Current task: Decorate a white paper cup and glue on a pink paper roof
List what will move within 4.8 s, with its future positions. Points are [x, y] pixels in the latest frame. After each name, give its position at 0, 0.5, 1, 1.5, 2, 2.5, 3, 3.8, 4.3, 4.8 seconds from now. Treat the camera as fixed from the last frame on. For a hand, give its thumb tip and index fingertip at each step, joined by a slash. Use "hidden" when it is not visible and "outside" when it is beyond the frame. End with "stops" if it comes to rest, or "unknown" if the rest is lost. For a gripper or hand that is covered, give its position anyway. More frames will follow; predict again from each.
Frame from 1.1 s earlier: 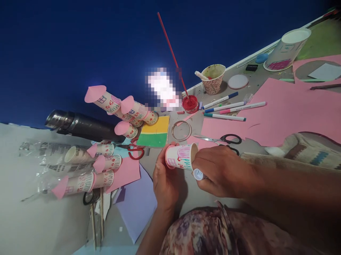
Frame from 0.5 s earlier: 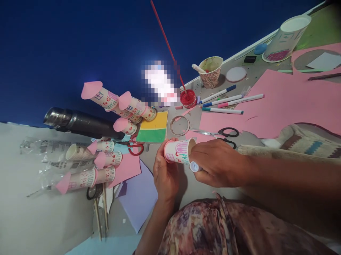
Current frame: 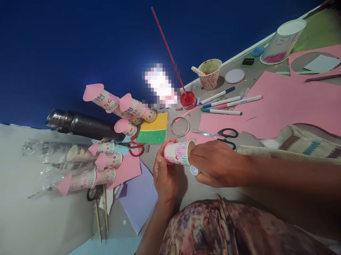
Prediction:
decorated white paper cup with pink roof: [178, 153] [178, 153] [177, 148] [180, 141] [167, 136] [159, 145] [163, 142] [182, 145] [187, 147] [190, 146]
white glue stick: [194, 170] [194, 171] [204, 150] [206, 149] [202, 149] [209, 116] [209, 108] hidden hidden hidden
left hand: [157, 156]/[167, 144] [159, 156]/[168, 144] [147, 158]/[158, 143] [176, 163]/[183, 154] [158, 156]/[166, 153] [152, 155]/[161, 163] [150, 147]/[153, 146] [167, 153]/[176, 160] [175, 155]/[184, 161] [179, 155]/[186, 163]
right hand: [196, 166]/[194, 166] [196, 167]/[192, 166] [192, 151]/[197, 154] [193, 140]/[199, 145] [190, 133]/[196, 143] [194, 122]/[198, 119] [203, 111]/[204, 111] [195, 112]/[183, 117] [189, 118]/[183, 126] [193, 116]/[183, 125]

